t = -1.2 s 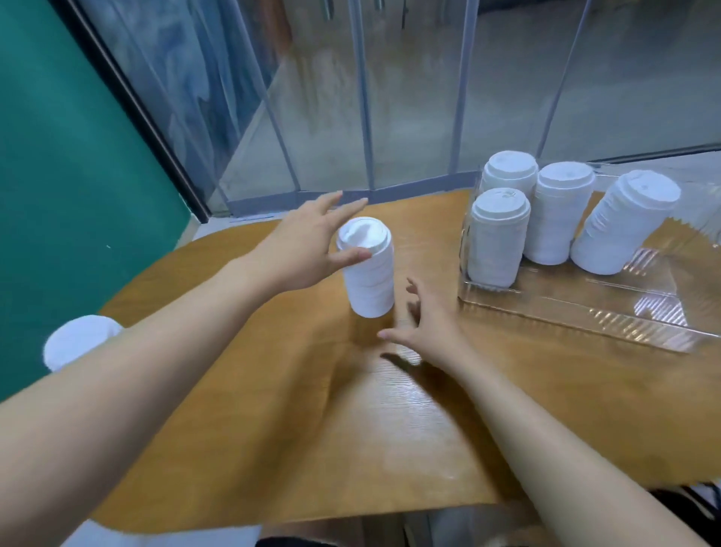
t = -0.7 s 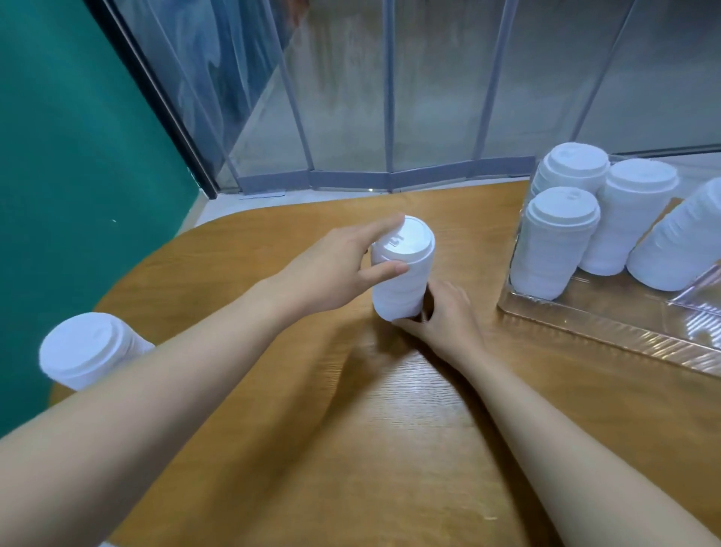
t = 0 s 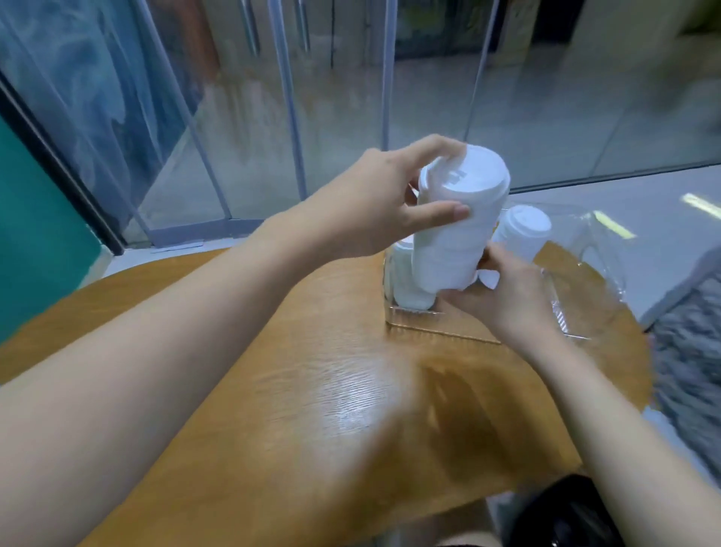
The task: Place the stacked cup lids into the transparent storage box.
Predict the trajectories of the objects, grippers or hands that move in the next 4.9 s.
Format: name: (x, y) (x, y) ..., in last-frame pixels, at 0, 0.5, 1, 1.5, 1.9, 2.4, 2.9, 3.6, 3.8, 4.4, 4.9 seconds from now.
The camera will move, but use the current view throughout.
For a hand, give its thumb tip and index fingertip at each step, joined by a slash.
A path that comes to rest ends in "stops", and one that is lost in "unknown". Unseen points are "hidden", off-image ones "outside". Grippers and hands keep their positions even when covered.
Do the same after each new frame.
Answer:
stack of white cup lids: (456, 221) (479, 254) (468, 265) (473, 276) stops
stack of white cup lids: outside outside outside outside outside outside outside (328, 307) (490, 282) (551, 253) (531, 268)
left hand: (465, 206)/(460, 154) (486, 243)/(476, 211) (477, 253)/(465, 225) (442, 250)/(433, 197) (11, 353)/(20, 283) outside outside (322, 300)/(310, 223) (496, 275)/(486, 198) (558, 243)/(559, 202) (545, 251)/(530, 231)
right hand: (440, 294)/(460, 268) (466, 301)/(474, 274) (461, 313)/(465, 274) (491, 312)/(517, 256) (239, 413)/(272, 327) (44, 502)/(83, 408) (6, 503)/(28, 432) (329, 380)/(345, 305) (463, 357)/(490, 291) (520, 309)/(546, 258) (502, 311)/(523, 267)

